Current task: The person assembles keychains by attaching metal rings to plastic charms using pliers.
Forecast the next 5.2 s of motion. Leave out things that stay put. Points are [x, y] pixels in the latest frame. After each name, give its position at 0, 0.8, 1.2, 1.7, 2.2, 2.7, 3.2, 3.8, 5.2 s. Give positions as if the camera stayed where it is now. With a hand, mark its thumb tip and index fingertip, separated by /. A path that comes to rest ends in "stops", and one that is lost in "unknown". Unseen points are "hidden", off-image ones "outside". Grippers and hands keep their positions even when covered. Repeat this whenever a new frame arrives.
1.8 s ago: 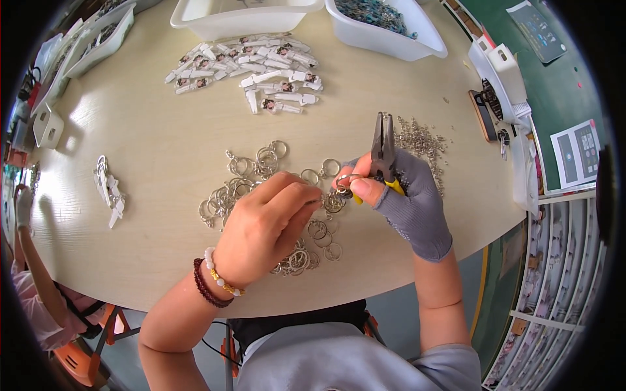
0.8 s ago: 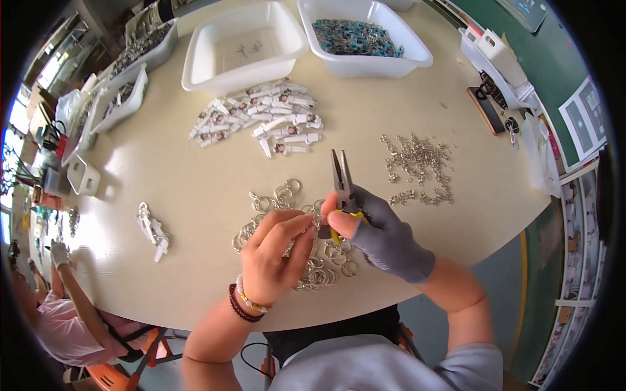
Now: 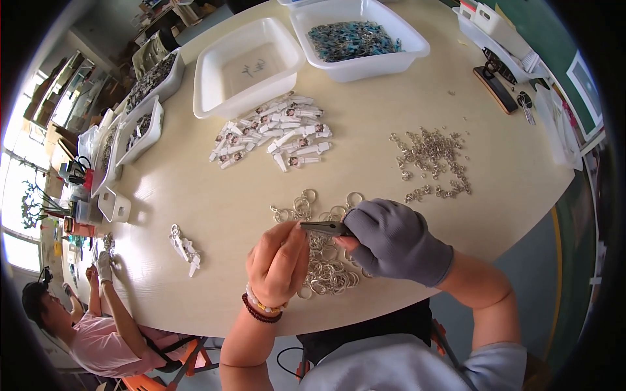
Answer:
yellow-handled pliers: [335, 229] [384, 177] [351, 219] [354, 219] [370, 208] [402, 173] [414, 164] [400, 165] [385, 167]
left hand: [300, 234]/[300, 224] [301, 237]/[303, 228] [300, 234]/[305, 222] [303, 241]/[313, 221] [305, 240]/[315, 223] [194, 254]/[192, 233] [287, 179]/[272, 175] [274, 166]/[281, 147] [313, 169]/[310, 165]
right hand: [341, 242]/[353, 229] [381, 188]/[391, 176] [374, 222]/[374, 205] [384, 216]/[379, 201] [383, 210]/[391, 194] [419, 178]/[422, 169] [423, 170]/[424, 160] [411, 171]/[416, 163] [380, 180]/[388, 174]

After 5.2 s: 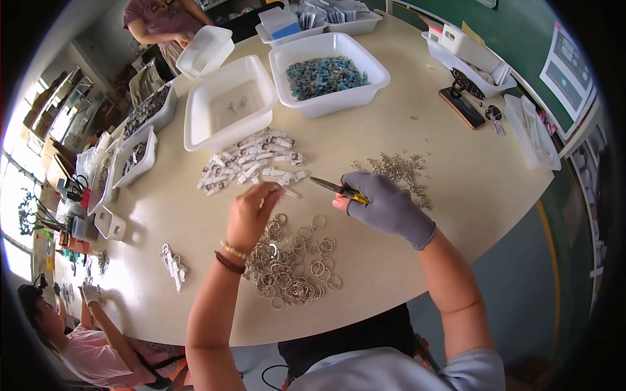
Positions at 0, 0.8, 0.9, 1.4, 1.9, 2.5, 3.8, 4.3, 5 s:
yellow-handled pliers: [342, 191] [328, 248] [325, 266] [328, 210] [334, 205] [330, 209] [314, 215] [299, 245] [294, 247]
white figure charm: [277, 188] [313, 254] [304, 250] [258, 228] hidden hidden hidden hidden hidden
metal key ring with chain: hidden [319, 221] [319, 221] [319, 221] [325, 223] [319, 235] [295, 244] hidden hidden
left hand: [281, 195]/[279, 192] [316, 274]/[315, 265] [314, 282]/[315, 272] [263, 233]/[268, 223] [283, 241]/[286, 233] [307, 260]/[308, 250] [290, 253]/[289, 239] [265, 251]/[260, 236] [263, 249]/[259, 237]
right hand: [338, 202]/[346, 197] [324, 266]/[327, 260] [322, 274]/[324, 267] [326, 225]/[330, 209] [324, 223]/[333, 219] [317, 234]/[319, 229] [305, 224]/[304, 231] [306, 258]/[294, 229] [297, 264]/[304, 244]

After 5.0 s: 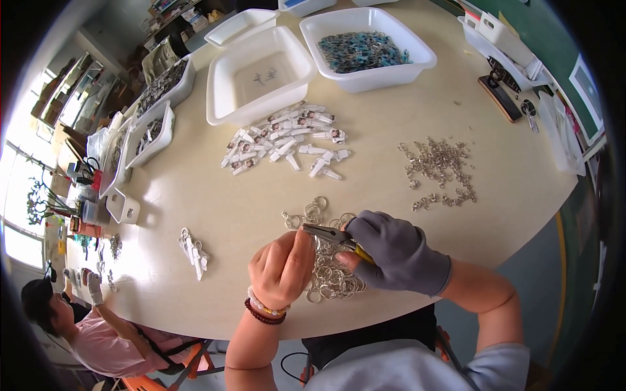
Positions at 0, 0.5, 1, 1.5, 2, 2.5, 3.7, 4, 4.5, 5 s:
yellow-handled pliers: [340, 238] [342, 238] [341, 237] [362, 208] [407, 177] [406, 158] [370, 162] [362, 195] [363, 201] [365, 223]
white figure charm: hidden hidden hidden hidden hidden hidden [318, 195] [335, 220] [343, 239] [328, 234]
left hand: [305, 239]/[304, 227] [294, 235]/[294, 219] [298, 239]/[300, 223] [291, 239]/[291, 220] [193, 247]/[187, 226] [300, 193]/[295, 171] [322, 207]/[318, 189] [355, 224]/[352, 218] [349, 243]/[352, 230] [345, 239]/[351, 239]
right hand: [344, 256]/[352, 234] [346, 256]/[351, 232] [350, 252]/[358, 234] [365, 223]/[367, 204] [417, 186]/[419, 176] [412, 169]/[415, 158] [372, 185]/[369, 180] [357, 219]/[352, 213] [357, 229]/[355, 222] [355, 243]/[358, 222]

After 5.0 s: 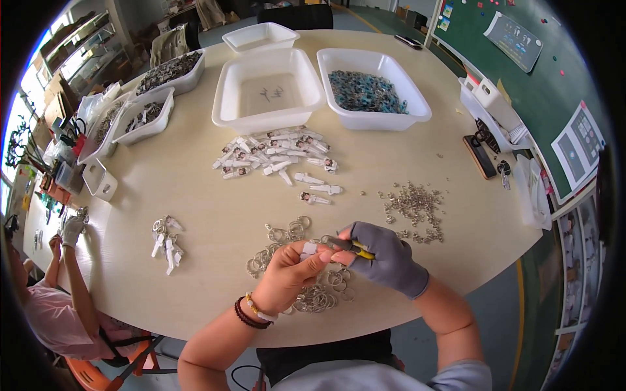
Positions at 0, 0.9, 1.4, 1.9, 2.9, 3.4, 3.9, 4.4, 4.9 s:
yellow-handled pliers: [346, 245] [361, 247] [354, 251] [350, 277] [315, 225] [378, 208] [374, 219] [378, 220] [367, 204]
white figure charm: [310, 250] [325, 259] [330, 269] [302, 249] [248, 208] hidden hidden hidden hidden
metal key ring with chain: hidden hidden hidden hidden hidden [343, 228] [346, 241] [349, 242] hidden
left hand: [326, 257]/[331, 258] [329, 261]/[333, 261] [336, 279]/[331, 269] [338, 302]/[336, 292] [259, 202]/[266, 197] [321, 255]/[325, 248] [321, 258]/[323, 250] [322, 260]/[326, 251] [303, 249]/[309, 231]
right hand: [335, 261]/[339, 243] [342, 262]/[348, 258] [342, 270]/[350, 264] [345, 293]/[347, 286] [324, 233]/[321, 223] [358, 230]/[355, 226] [355, 243]/[352, 237] [358, 244]/[354, 237] [375, 217]/[345, 211]

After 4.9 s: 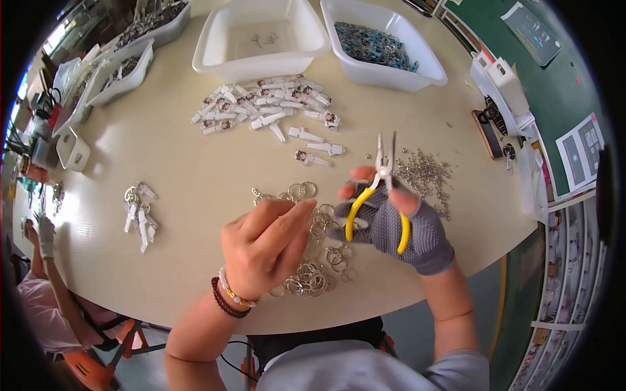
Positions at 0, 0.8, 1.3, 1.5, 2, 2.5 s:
yellow-handled pliers: [383, 173] [328, 225] [326, 225] [354, 202] [393, 152] [355, 156]
left hand: [300, 224]/[310, 202] [289, 225]/[292, 209] [287, 223]/[294, 211] [287, 222]/[294, 204] [140, 207]/[132, 179] [295, 175]/[303, 161]
right hand: [394, 190]/[355, 179] [334, 243]/[333, 206] [330, 242]/[335, 218] [346, 221]/[346, 202] [392, 162]/[397, 157] [365, 163]/[365, 157]

